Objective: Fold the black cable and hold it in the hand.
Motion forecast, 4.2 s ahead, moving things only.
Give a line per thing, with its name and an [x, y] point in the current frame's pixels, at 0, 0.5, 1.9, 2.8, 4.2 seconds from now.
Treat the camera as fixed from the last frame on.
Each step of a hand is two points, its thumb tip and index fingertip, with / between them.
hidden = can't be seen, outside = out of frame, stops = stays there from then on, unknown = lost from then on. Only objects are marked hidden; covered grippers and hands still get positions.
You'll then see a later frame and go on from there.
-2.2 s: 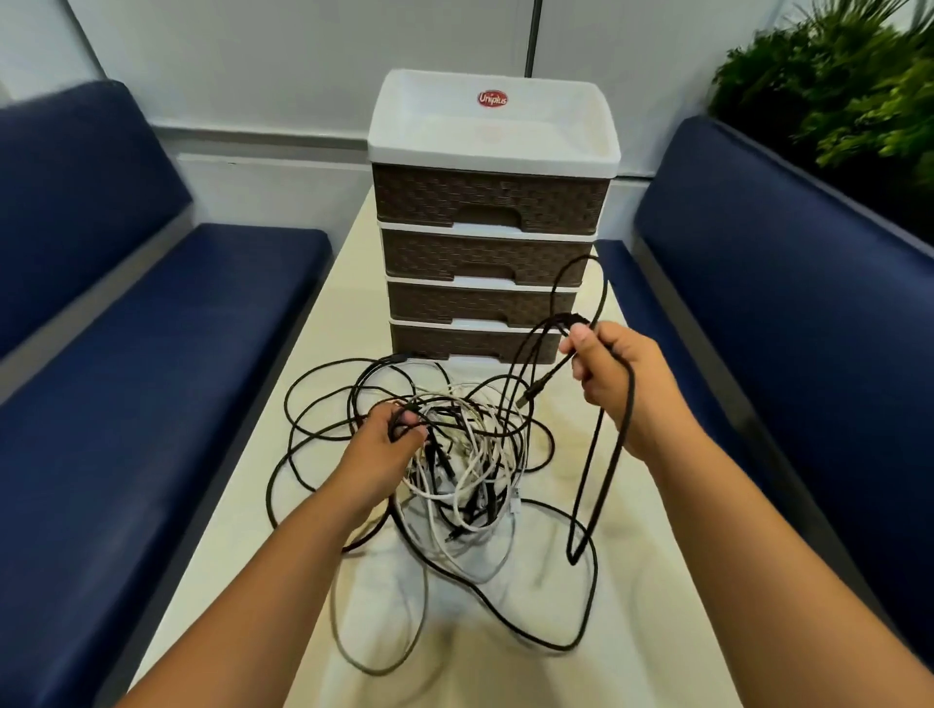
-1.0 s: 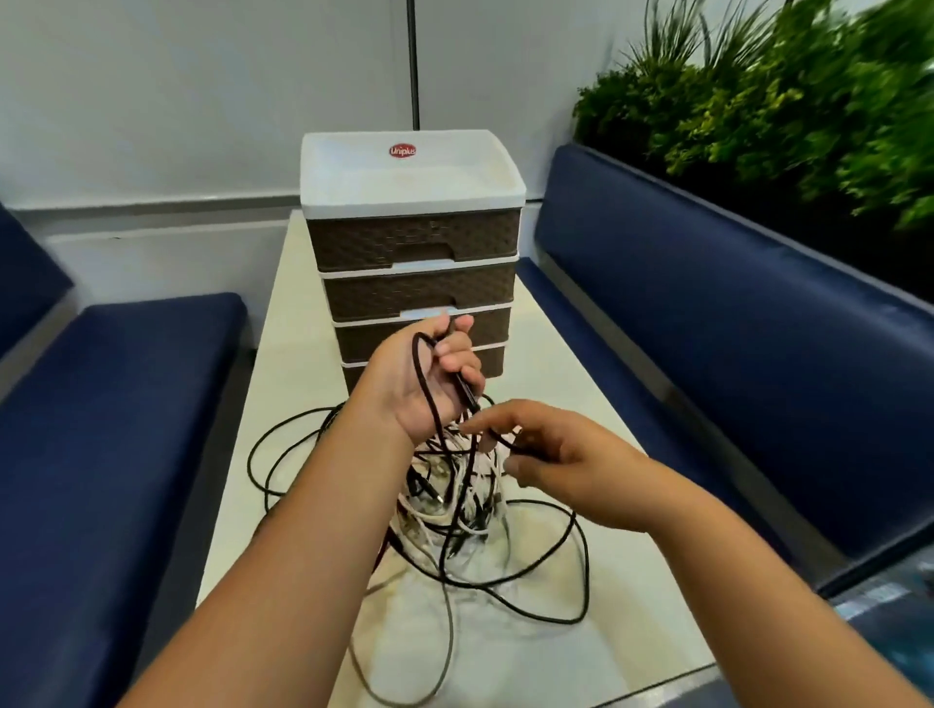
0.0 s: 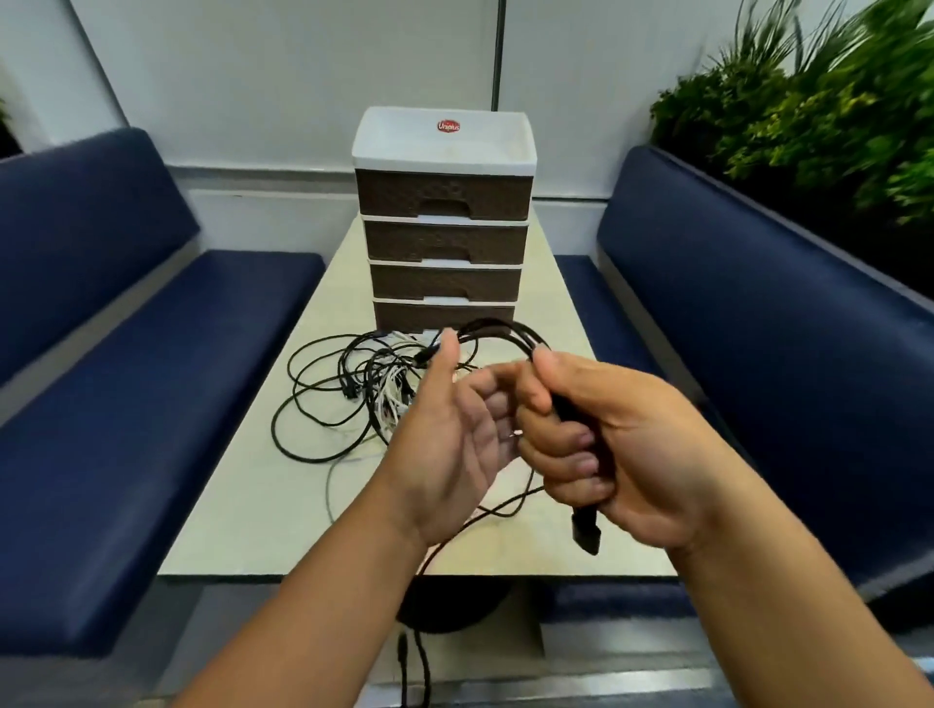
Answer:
black multi-head charging cable: [562, 409] [434, 494] [331, 350] [358, 338] [344, 360]
black multi-head charging cable: hidden [379, 400] [379, 400] [379, 400] [392, 346]
tangle of black and white cables: [376, 391] [376, 391] [376, 391] [376, 391] [417, 357]
left hand: [458, 335]/[548, 377] [396, 313]/[420, 308] [288, 205]/[307, 214] [318, 231]/[337, 237] [370, 241]/[367, 245]
right hand: [535, 353]/[550, 404] [456, 534]/[438, 598] [399, 315]/[395, 325] [419, 354]/[428, 349] [417, 262]/[430, 275]

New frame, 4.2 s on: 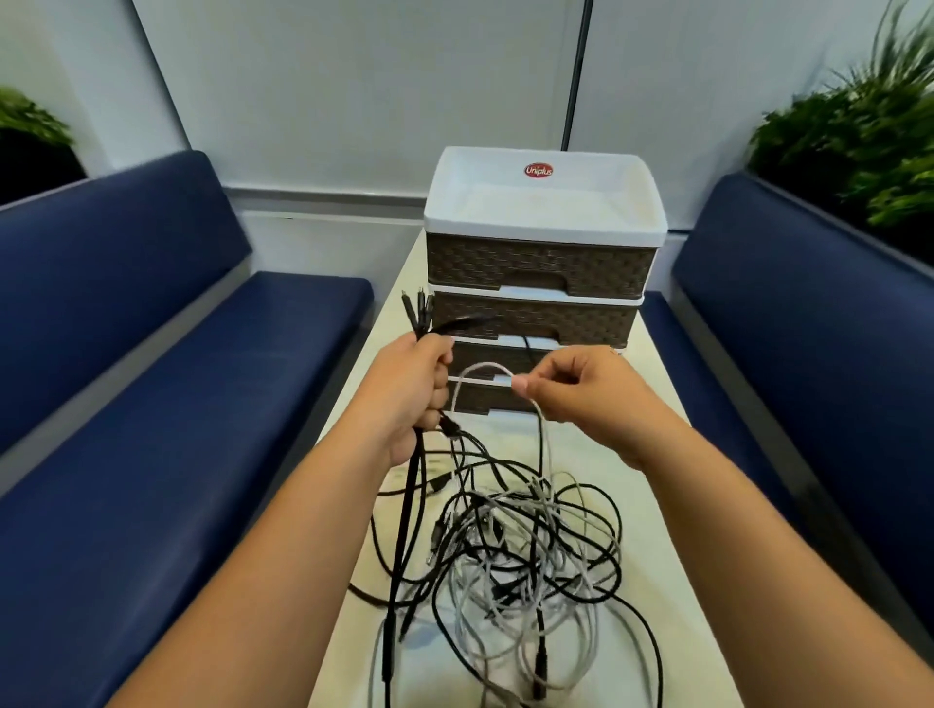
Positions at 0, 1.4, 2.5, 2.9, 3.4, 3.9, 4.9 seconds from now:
black multi-head charging cable: [404, 526] [437, 612] [440, 590] [441, 597] [456, 618] outside outside
black multi-head charging cable: [450, 426] [509, 290] [584, 262] [642, 213] [534, 526] [490, 591] [553, 592]
tangle of black and white cables: [518, 562] [533, 571] [529, 630] stops
left hand: [446, 346]/[444, 357] [546, 447]/[533, 467] [552, 396]/[546, 400] [534, 448]/[533, 460] [507, 381]/[519, 415] [535, 496]/[512, 561] [601, 626]/[626, 674]
right hand: [511, 383]/[526, 399] outside/[812, 52] [579, 256]/[570, 288] [650, 174]/[633, 211] [473, 574]/[467, 603] [554, 468]/[487, 526] outside

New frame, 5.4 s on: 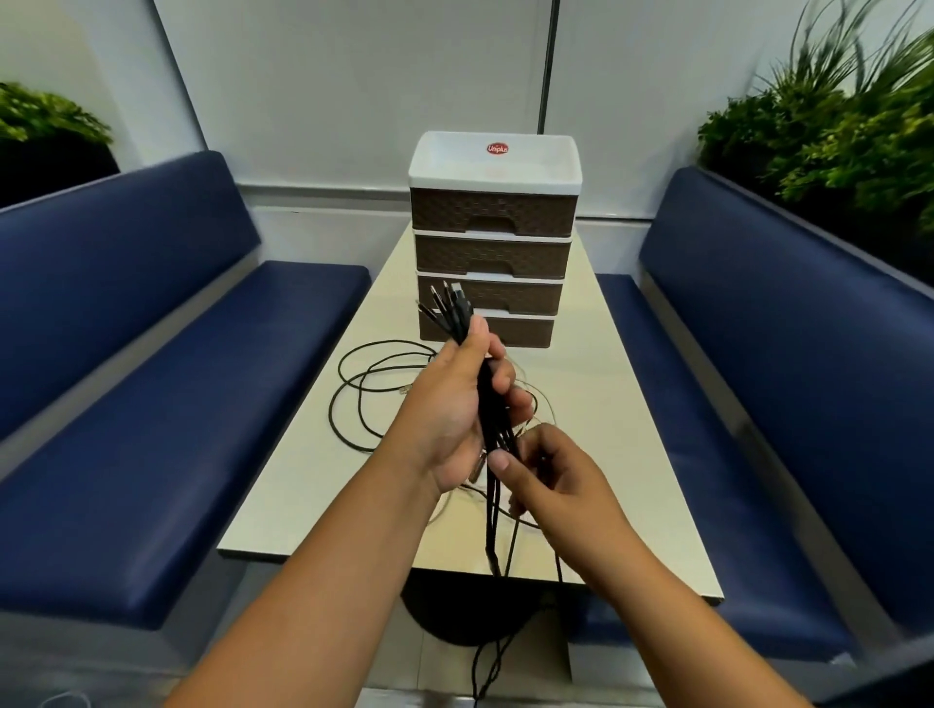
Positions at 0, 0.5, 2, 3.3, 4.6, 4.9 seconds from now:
black multi-head charging cable: [492, 496] [447, 483] [457, 496] [355, 416] [365, 398] [365, 413]
black multi-head charging cable: [508, 453] [459, 429] [472, 460] [355, 382] [373, 357] [375, 384]
thick black braided USB cable: hidden hidden [445, 559] [406, 442] [459, 303] [489, 267]
left hand: [482, 318]/[501, 352] [383, 208]/[384, 251] [424, 261]/[424, 297] [320, 257]/[331, 263] [350, 241]/[358, 252] [369, 274]/[375, 283]
right hand: [488, 454]/[513, 466] [432, 647]/[463, 671] [505, 478]/[488, 507] [399, 426]/[401, 430] [471, 310]/[463, 295] [495, 270]/[470, 252]

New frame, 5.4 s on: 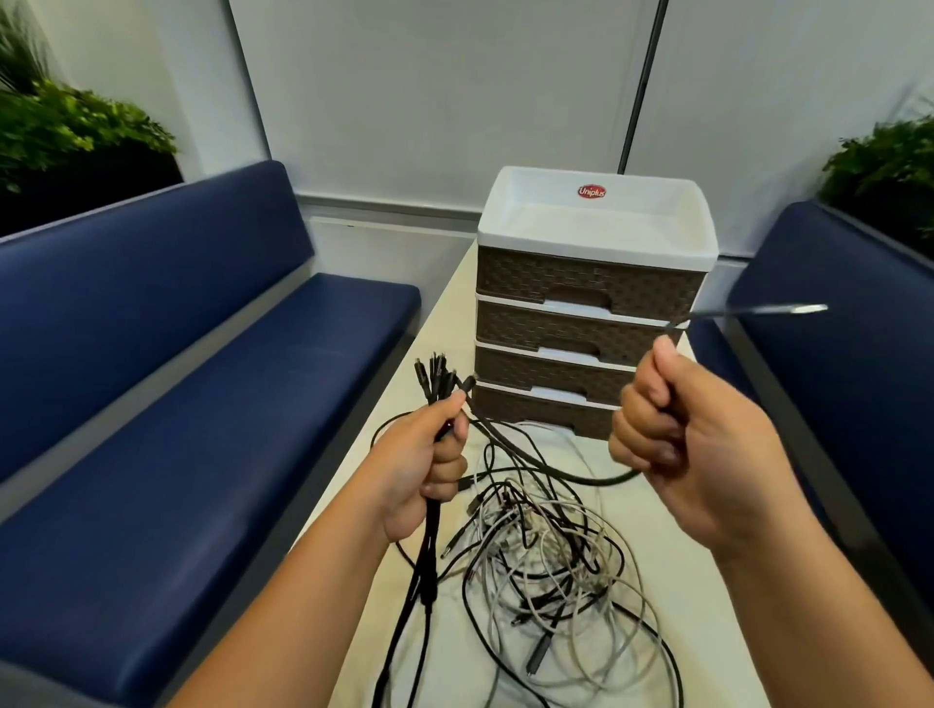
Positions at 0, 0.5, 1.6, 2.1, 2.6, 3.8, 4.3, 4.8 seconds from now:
black multi-head charging cable: [404, 613] [330, 645] [428, 620] [341, 612] [392, 615] [384, 567] [358, 567] [332, 669]
black multi-head charging cable: [428, 577] [349, 622] [446, 567] [359, 574] [418, 563] [415, 509] [384, 519] [366, 622]
thick black braided USB cable: [613, 479] [615, 476] [481, 511] [478, 472] [467, 433] [558, 261] [497, 323] [505, 666]
left hand: [461, 395]/[458, 432] [452, 455]/[406, 486] [429, 374]/[430, 400] [389, 380]/[383, 404] [466, 408]/[474, 413] [474, 324]/[453, 340] [441, 336]/[420, 360] [510, 455]/[468, 480]
right hand: [662, 341]/[669, 404] [647, 328]/[611, 307] [444, 509]/[463, 546] [533, 423]/[516, 418] [458, 427]/[433, 411] [534, 440]/[541, 462] [624, 358]/[604, 363] [654, 485]/[600, 506]

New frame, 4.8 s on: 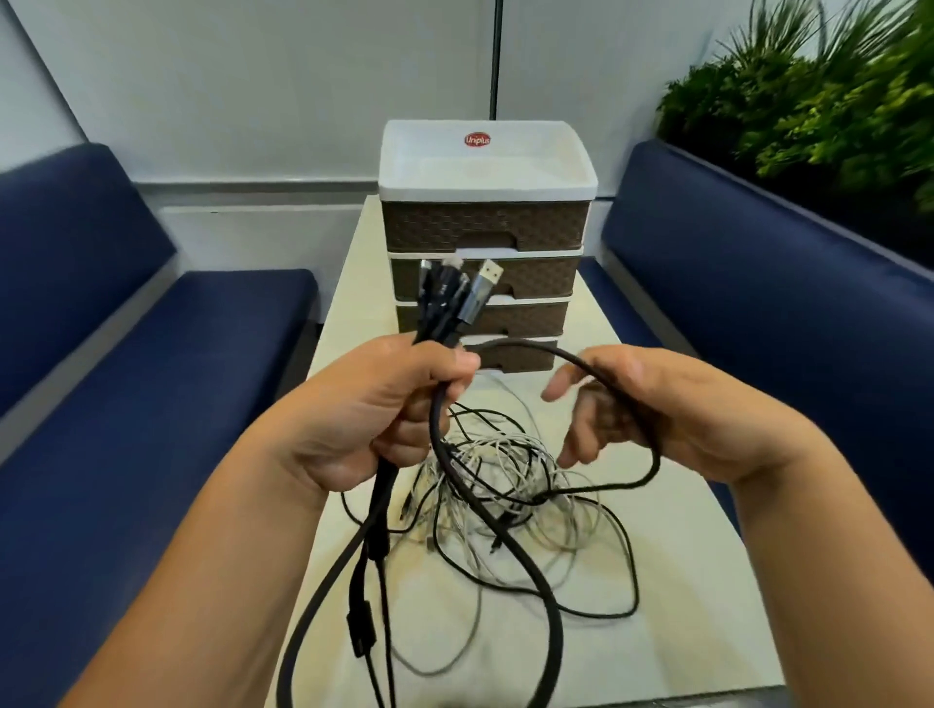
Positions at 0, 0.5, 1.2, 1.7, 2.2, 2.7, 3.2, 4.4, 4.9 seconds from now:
black multi-head charging cable: [359, 584] outside outside outside [460, 595] [325, 548] [276, 514] [442, 495] [431, 499]
black multi-head charging cable: [378, 537] outside outside hidden hidden hidden hidden hidden hidden
thick black braided USB cable: [504, 540] [754, 593] outside outside [491, 629] [350, 558] [297, 514] [469, 503] [459, 518]
thin black cable: hidden hidden hidden hidden hidden [366, 418] [359, 435] [479, 281] [519, 72]
left hand: [472, 365]/[441, 393] [497, 369]/[543, 438] [528, 414]/[548, 558] [641, 420]/[696, 416] [368, 355]/[419, 408] [239, 315]/[264, 346] [276, 304]/[284, 328] [485, 288]/[467, 314] [427, 258]/[415, 297]
right hand: [592, 359]/[550, 398] outside outside outside [448, 625]/[439, 678] [381, 492]/[384, 503] [371, 444]/[374, 452] [523, 300]/[494, 301] [596, 23]/[576, 46]

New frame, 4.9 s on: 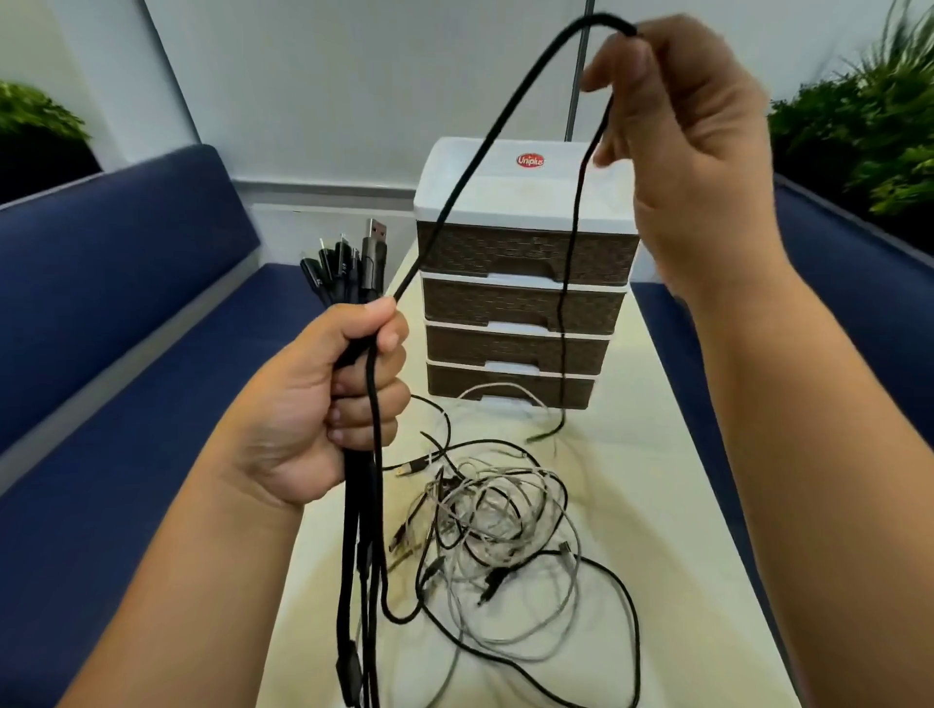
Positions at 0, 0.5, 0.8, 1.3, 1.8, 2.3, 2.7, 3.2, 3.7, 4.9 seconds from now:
black multi-head charging cable: [347, 584] [317, 579] [311, 582] [296, 585] [315, 593] [303, 587] [232, 588] [228, 674] outside [274, 701]
thick black braided USB cable: [374, 613] [341, 608] [336, 612] [323, 614] [339, 601] [317, 603] [246, 623] [245, 706] outside hidden
thin black cable: [511, 109] [480, 280] [449, 392] [445, 411] [393, 598] [389, 611] [354, 647] outside outside outside
left hand: [392, 307]/[380, 346] [380, 352]/[367, 380] [395, 382]/[376, 408] [397, 400]/[371, 421] [380, 339]/[408, 390] [322, 334]/[314, 383] [234, 317]/[223, 361] [237, 371]/[223, 425] [249, 503]/[208, 617] [143, 343]/[116, 456]
right hand: [621, 52]/[595, 77] [630, 281]/[579, 363] [581, 443]/[568, 479] [541, 458]/[546, 474] [428, 419]/[434, 424] [368, 461]/[358, 526] [400, 589]/[418, 609] [424, 697]/outside outside [384, 594]/[381, 604]

